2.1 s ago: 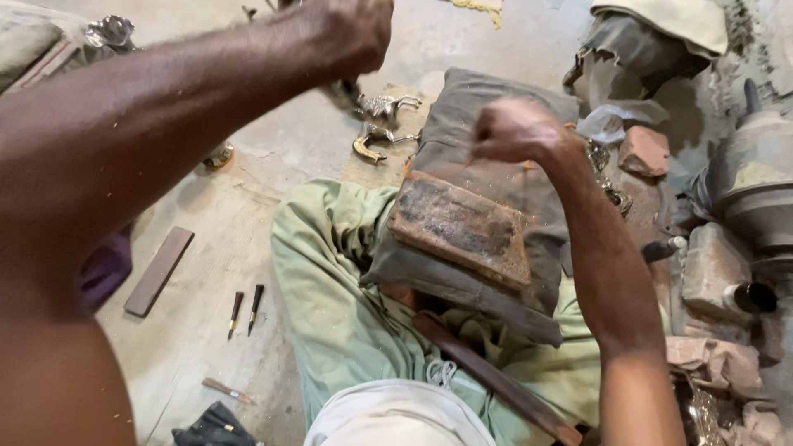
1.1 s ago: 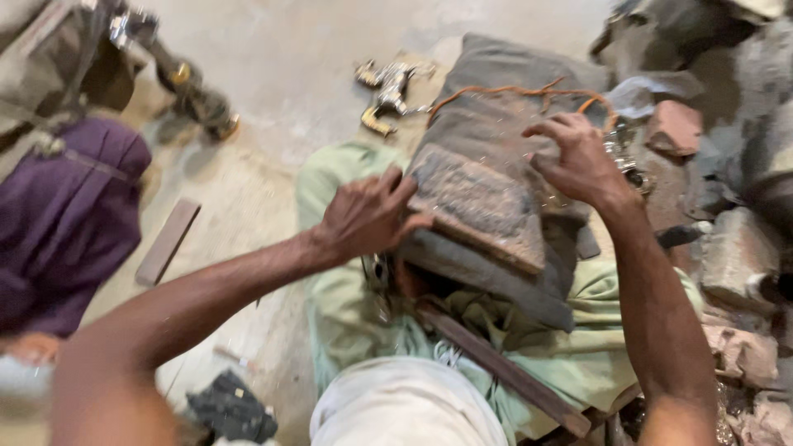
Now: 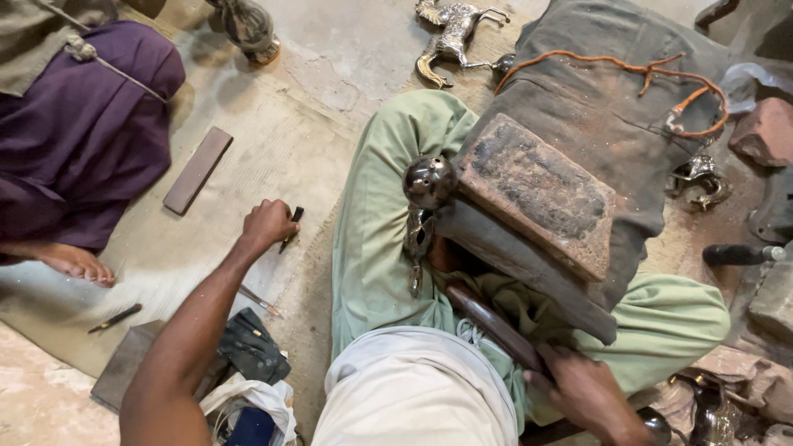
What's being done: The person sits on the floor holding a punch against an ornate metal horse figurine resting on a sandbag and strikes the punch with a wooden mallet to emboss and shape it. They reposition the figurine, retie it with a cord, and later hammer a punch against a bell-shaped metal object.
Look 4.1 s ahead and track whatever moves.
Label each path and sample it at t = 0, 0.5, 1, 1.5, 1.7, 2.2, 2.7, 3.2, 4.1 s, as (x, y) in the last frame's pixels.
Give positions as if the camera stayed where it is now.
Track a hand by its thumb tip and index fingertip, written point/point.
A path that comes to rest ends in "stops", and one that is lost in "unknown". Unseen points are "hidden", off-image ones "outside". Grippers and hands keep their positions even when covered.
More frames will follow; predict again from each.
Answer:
wooden mallet stick: (520, 351) (681, 307) (633, 228) (666, 101) (643, 67) (542, 23) (577, 137) (531, 328) (509, 345)
thick black metal punch: (291, 228) (403, 122) (456, 108) (467, 122) (464, 118) (429, 114) (460, 117) (290, 88) hidden
left hand: (300, 226)/(290, 220) (398, 149)/(405, 119) (449, 143)/(469, 103) (444, 149)/(482, 123) (440, 144)/(472, 116) (442, 152)/(432, 113) (443, 142)/(476, 108) (313, 126)/(296, 97) (374, 108)/(367, 89)
right hand: (528, 376)/(543, 359) (664, 372)/(677, 336) (645, 297)/(671, 256) (644, 226)/(682, 173) (645, 189)/(684, 127) (655, 114)/(664, 84) (652, 209)/(681, 147) (567, 380)/(560, 349) (402, 276)/(431, 250)

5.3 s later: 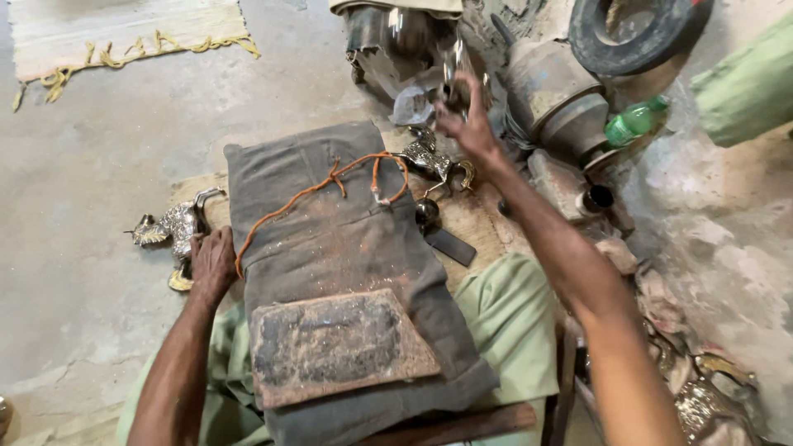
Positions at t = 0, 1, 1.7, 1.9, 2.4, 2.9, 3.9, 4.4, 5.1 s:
wooden mallet stick: (446, 427) (446, 427) (446, 427) (446, 427) outside (503, 404) (478, 357) (533, 281) (415, 326)
metal horse figurine with ball: (456, 84) (433, 147) (444, 155) stops
metal horse figurine with ball: (183, 233) (66, 357) outside outside stops
left hand: (244, 243)/(236, 223) (103, 327)/(89, 296) (323, 442)/(316, 440) outside/(318, 440) outside outside outside/(336, 426) outside/(335, 435) outside
right hand: (423, 106)/(448, 57) (401, 183)/(431, 123) (483, 298)/(481, 273) (481, 349)/(477, 337) outside/(466, 434) outside/(537, 409) (527, 424)/(504, 371) (512, 397)/(509, 353) (505, 372)/(462, 331)

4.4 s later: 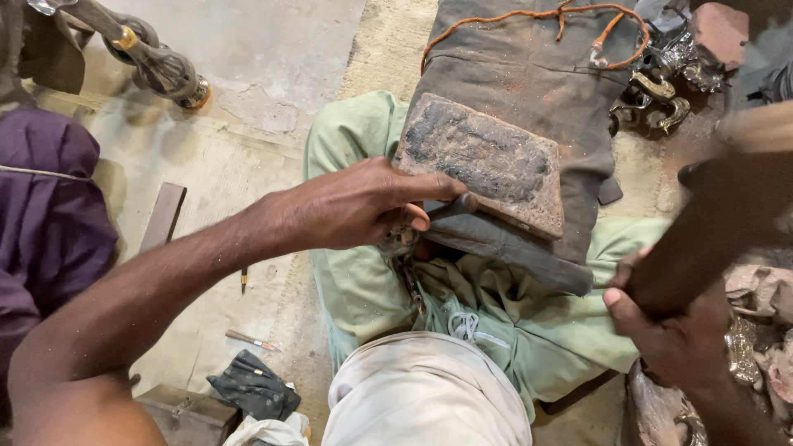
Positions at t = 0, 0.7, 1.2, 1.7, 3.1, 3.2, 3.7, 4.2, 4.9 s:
wooden mallet stick: (712, 217) (563, 177) (546, 205) (551, 198) (485, 321) stops
thick black metal punch: (449, 208) (370, 188) (389, 209) (407, 208) (224, 225) (212, 226) (203, 189) (249, 170) (260, 131)
metal horse figurine with ball: (401, 250) (401, 250) (401, 250) (401, 250) (389, 253) (370, 278) outside (672, 25) (679, 43)
left hand: (424, 219)/(468, 189) (384, 214)/(380, 174) (390, 224)/(386, 191) (385, 225)/(405, 184) (236, 226)/(206, 209) (228, 228)/(198, 211) (220, 199)/(187, 180) (273, 156)/(249, 133) (293, 142)/(270, 116)
right hand: (605, 296)/(634, 260) (648, 246)/(643, 175) (629, 256)/(627, 189) (644, 244)/(647, 171) (370, 279)/(400, 222) (349, 306)/(356, 249) (596, 113)/outside unknown

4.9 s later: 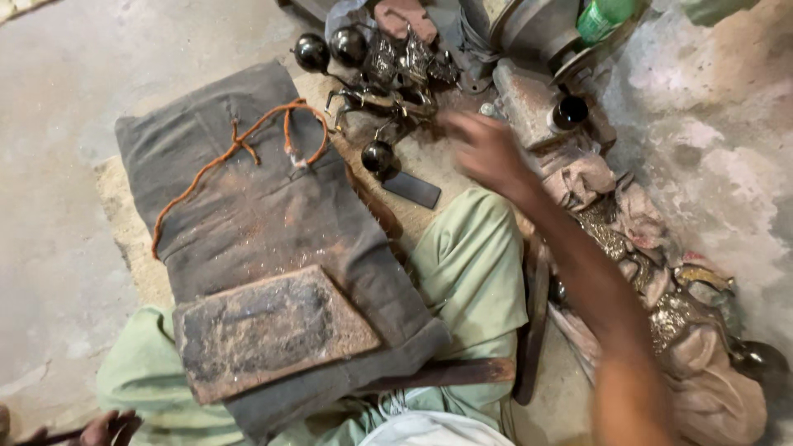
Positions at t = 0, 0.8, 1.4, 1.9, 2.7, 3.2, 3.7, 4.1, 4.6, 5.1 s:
wooden mallet stick: (434, 374) (434, 374) (434, 374) (434, 374) (441, 360) (380, 293) (340, 284) (253, 422) (328, 371) (424, 331)
thick black metal punch: (68, 437) outside outside outside outside outside outside outside outside outside
metal horse figurine with ball: (601, 238) (605, 236) outside outside outside stops
left hand: (123, 397)/(75, 400) outside outside outside outside/(166, 444) outside/(219, 439) outside outside outside outside
right hand: (463, 145)/(445, 118) (580, 261)/(588, 201) outside/(285, 391) outside/(197, 418) (483, 381)/(480, 352) (430, 340)/(420, 291) (416, 315)/(400, 279) (341, 405)/(285, 369) (404, 370)/(372, 329) (457, 381)/(452, 342)

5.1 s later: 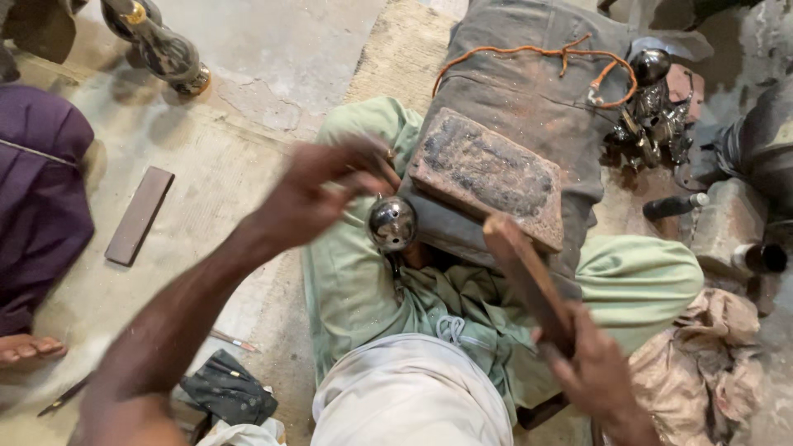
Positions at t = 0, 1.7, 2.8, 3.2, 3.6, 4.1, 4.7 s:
wooden mallet stick: (535, 291) (474, 348) stops
thick black metal punch: (374, 164) (243, 195) hidden hidden (235, 115) (248, 99) hidden
metal horse figurine with ball: (392, 230) (719, 46) (685, 117) stops
metal horse figurine with ball: hidden hidden outside outside outside (674, 437) (572, 209)
left hand: (374, 179)/(390, 154) (268, 203)/(240, 186) unknown
right hand: (536, 342)/(555, 315) (687, 64)/(711, 13) outside outside outside unknown

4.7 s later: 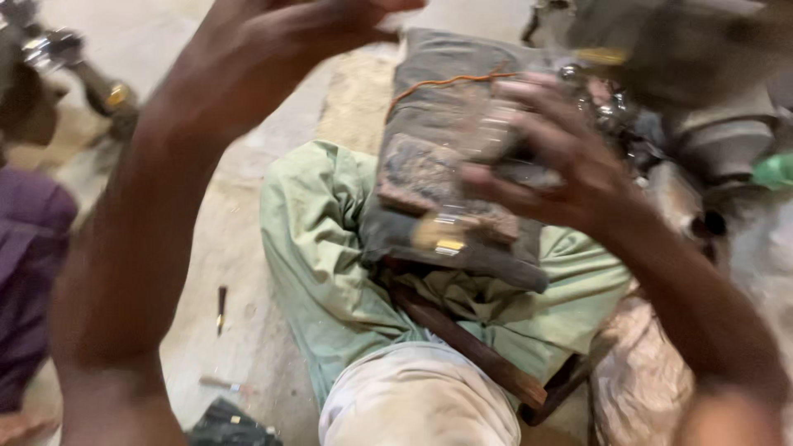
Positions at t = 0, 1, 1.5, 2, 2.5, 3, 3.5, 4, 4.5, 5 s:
wooden mallet stick: (468, 347) (452, 352) (461, 341) (569, 238) (543, 176) (474, 116) (472, 131) (482, 154) (486, 170) (651, 317)
thick black metal punch: hidden (345, 177) (321, 173) (377, 172) (386, 185) (354, 183) (316, 170) (371, 178) (367, 177) (220, 266)
metal horse figurine with ball: (496, 167) (372, 232) (366, 233) stops
left hand: (362, 17)/(385, 11) (392, 227)/(352, 186) (335, 191)/(333, 179) (374, 191)/(384, 156) (369, 194)/(395, 165) (370, 195)/(359, 169) (345, 184)/(331, 166) (364, 195)/(373, 162) (369, 192)/(365, 166) (236, 276)/(224, 265)
right hand: (475, 189)/(517, 122) (467, 387)/(452, 349) (499, 379)/(464, 339) (578, 304)/(579, 275) (538, 237)/(561, 189) (532, 175)/(531, 132) (538, 157)/(517, 104) (538, 179)/(527, 130) (543, 197)/(525, 146) (638, 278)/(644, 280)

